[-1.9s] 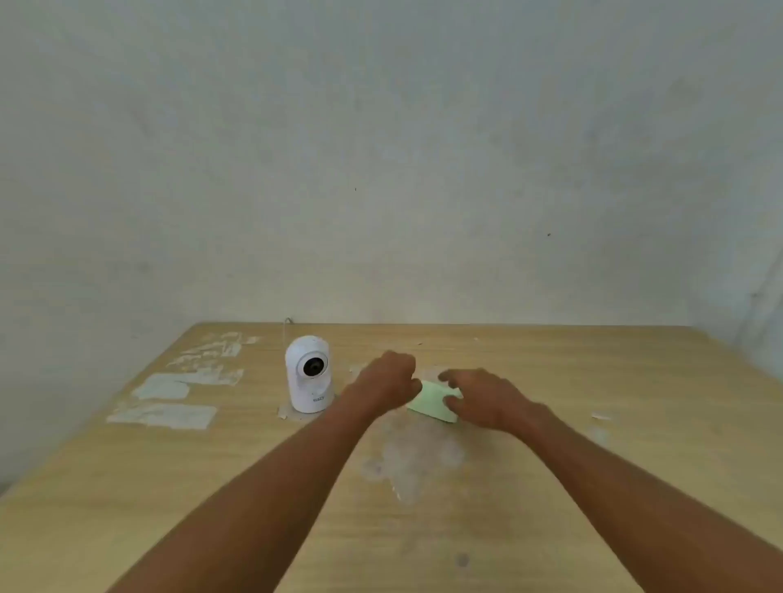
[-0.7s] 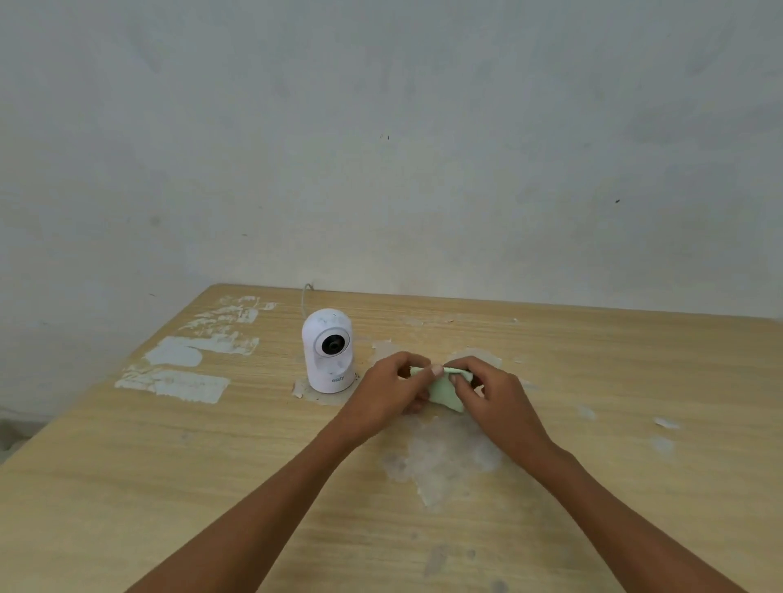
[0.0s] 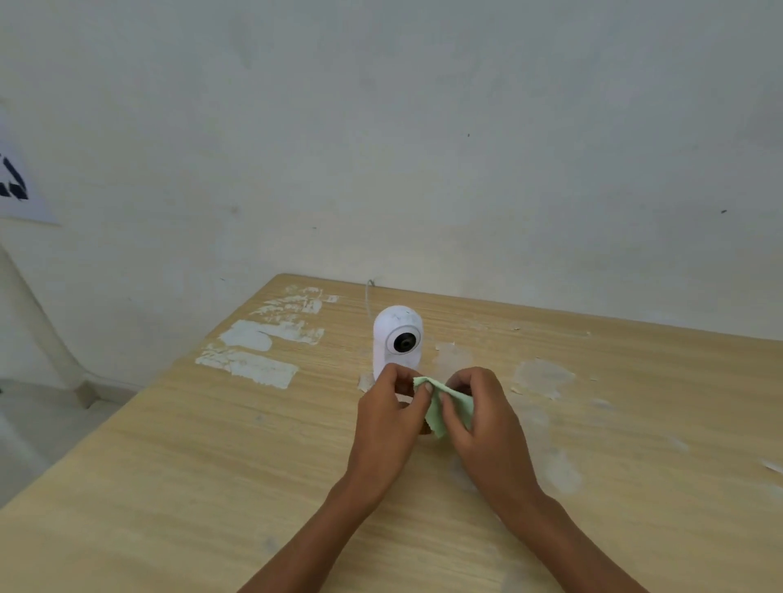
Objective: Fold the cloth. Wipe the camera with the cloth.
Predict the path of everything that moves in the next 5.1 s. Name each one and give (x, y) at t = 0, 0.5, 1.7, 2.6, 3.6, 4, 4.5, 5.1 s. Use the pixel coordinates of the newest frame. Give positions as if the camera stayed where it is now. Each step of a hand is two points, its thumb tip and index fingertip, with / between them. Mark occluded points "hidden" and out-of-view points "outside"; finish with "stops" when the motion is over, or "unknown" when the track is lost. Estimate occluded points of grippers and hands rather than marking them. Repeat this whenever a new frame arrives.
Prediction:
light green cloth: (443, 403) (440, 381) (422, 318) (426, 325) (427, 320) (392, 305) (361, 297) (401, 305)
left hand: (426, 382)/(425, 383) (388, 337)/(395, 346) (390, 332)/(385, 311) (390, 331)/(385, 309) (389, 333)/(383, 309) (392, 323)/(377, 282) (355, 322)/(357, 307) (395, 330)/(402, 308)
right hand: (444, 395)/(448, 388) (440, 375)/(435, 365) (428, 337)/(419, 317) (433, 333)/(432, 302) (443, 326)/(439, 294) (414, 303)/(415, 263) (428, 333)/(419, 309) (425, 337)/(420, 308)

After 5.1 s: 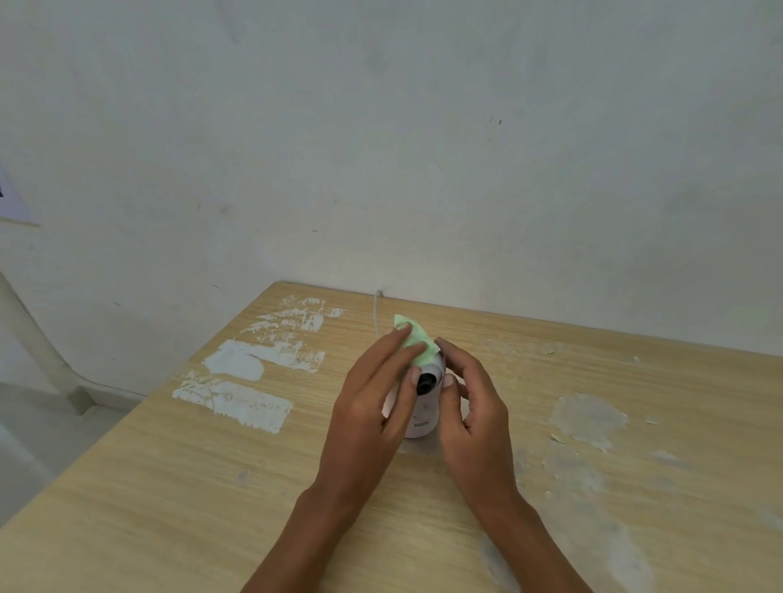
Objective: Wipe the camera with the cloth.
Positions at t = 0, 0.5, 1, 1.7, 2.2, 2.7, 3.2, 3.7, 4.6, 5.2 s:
light green cloth: (418, 340) (422, 338) (412, 341) (423, 333) (404, 339) (384, 377) (400, 339) (387, 379) (377, 404) (383, 434)
left hand: (410, 371)/(418, 341) (419, 373)/(425, 343) (411, 374)/(418, 345) (415, 350)/(432, 335) (407, 366)/(412, 331) (367, 353)/(400, 349) (374, 331)/(406, 329) (385, 393)/(391, 359) (375, 395)/(373, 381) (377, 418)/(370, 413)
right hand: (447, 376)/(441, 340) (449, 381)/(442, 340) (454, 384)/(446, 339) (455, 385)/(450, 337) (453, 385)/(450, 340) (451, 386)/(446, 341) (419, 383)/(436, 340) stops

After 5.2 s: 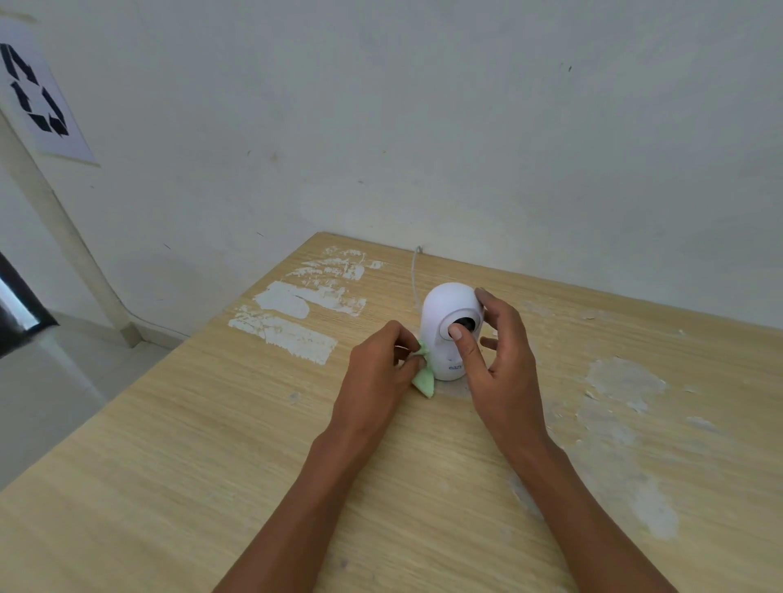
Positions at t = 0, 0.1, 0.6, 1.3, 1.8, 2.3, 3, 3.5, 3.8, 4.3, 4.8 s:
light green cloth: (423, 373) (436, 382) (445, 377) (489, 383) (487, 370) (488, 357) (491, 351) (449, 358) stops
left hand: (418, 358)/(412, 353) (430, 368)/(420, 363) (433, 369)/(423, 363) (429, 350)/(418, 309) (437, 345)/(425, 306) (438, 345)/(427, 307) (445, 363)/(429, 310) stops
right hand: (460, 327)/(479, 292) (459, 327)/(479, 291) (483, 352)/(479, 331) (484, 390)/(486, 383) (479, 368)/(488, 369) (484, 351)/(483, 345) (484, 349)/(486, 333) (443, 372)/(446, 365) (441, 361)/(442, 350) (444, 359)/(445, 350) (446, 363)/(447, 355)

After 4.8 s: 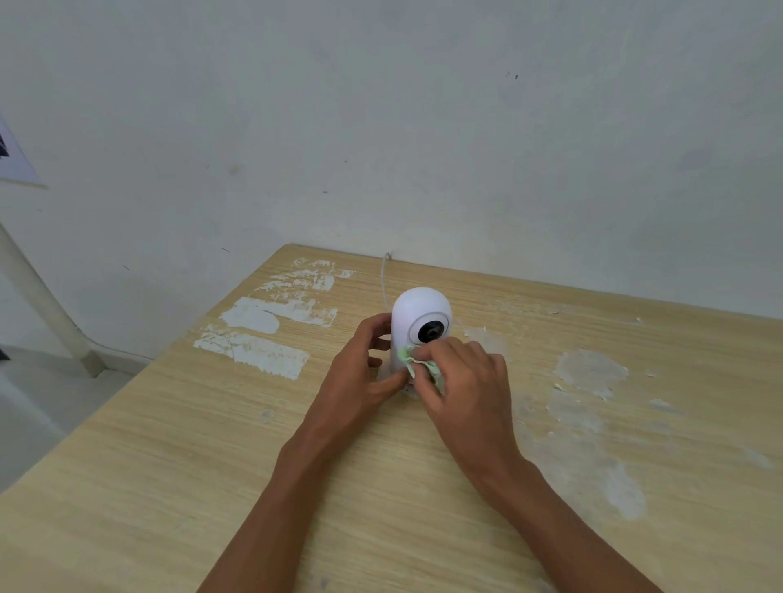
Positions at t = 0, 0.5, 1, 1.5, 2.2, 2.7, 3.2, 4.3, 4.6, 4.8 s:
light green cloth: (417, 361) (446, 363) (435, 371) (428, 373) (435, 377) (454, 377) (455, 374) (449, 342) (454, 336) (432, 318)
left hand: (413, 367)/(397, 316) (417, 369)/(398, 314) (411, 368)/(397, 315) (421, 367)/(418, 346) (432, 380)/(428, 375) (430, 363)/(440, 356) (441, 375)/(438, 361) (427, 363)/(399, 298) (415, 353)/(401, 299) (413, 353)/(400, 300)
right hand: (419, 367)/(419, 360) (443, 368)/(445, 366) (431, 372)/(429, 369) (441, 365)/(436, 360) (445, 387)/(452, 386) (455, 391)/(457, 367) (467, 380)/(459, 368) (455, 340)/(455, 334) (451, 332)/(444, 316) (435, 339)/(427, 323)

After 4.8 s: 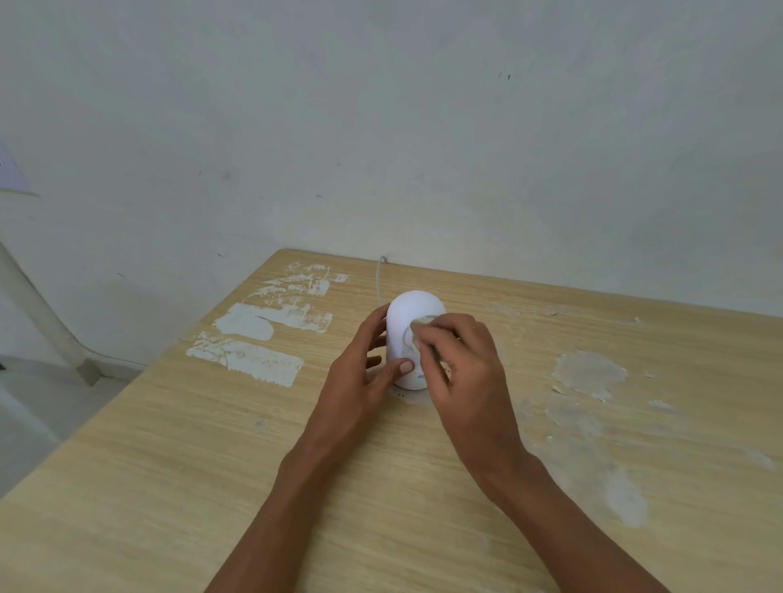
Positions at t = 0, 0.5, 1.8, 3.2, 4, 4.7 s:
light green cloth: (427, 323) (428, 333) (430, 344) (442, 368) (424, 361) (459, 342)
left hand: (408, 358)/(394, 305) (408, 360)/(394, 306) (411, 364)/(392, 305) (417, 369)/(395, 304) (426, 373)/(425, 339) (423, 370)/(393, 299)
right hand: (429, 344)/(421, 327) (439, 352)/(433, 340) (426, 365)/(414, 338) (437, 359)/(437, 339) (445, 350)/(441, 341) (453, 337)/(455, 327)

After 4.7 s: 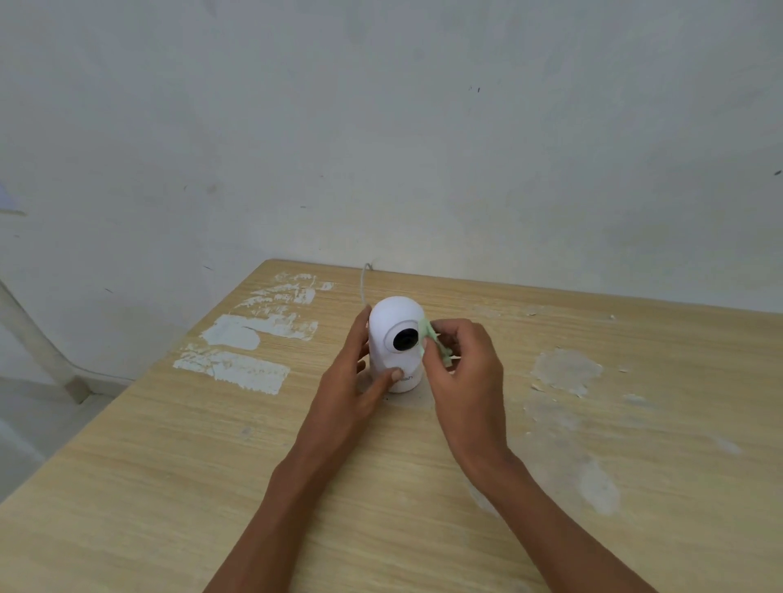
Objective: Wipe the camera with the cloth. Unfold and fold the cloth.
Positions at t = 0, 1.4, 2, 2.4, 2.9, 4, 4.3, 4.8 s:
light green cloth: (437, 344) (381, 361) (398, 368) (397, 369) (399, 371) (451, 396) (478, 393) (524, 377)
left hand: (404, 372)/(374, 304) (386, 369)/(375, 308) (395, 368)/(378, 309) (404, 373)/(379, 306) (403, 374)/(379, 307) (403, 372)/(357, 316) (395, 364)/(359, 316) (519, 395)/(520, 377)
right hand: (432, 339)/(433, 329) (395, 370)/(387, 360) (413, 372)/(406, 369) (410, 379)/(404, 372) (412, 375)/(406, 370) (458, 387)/(456, 382) (488, 386)/(485, 381) (533, 372)/(525, 371)

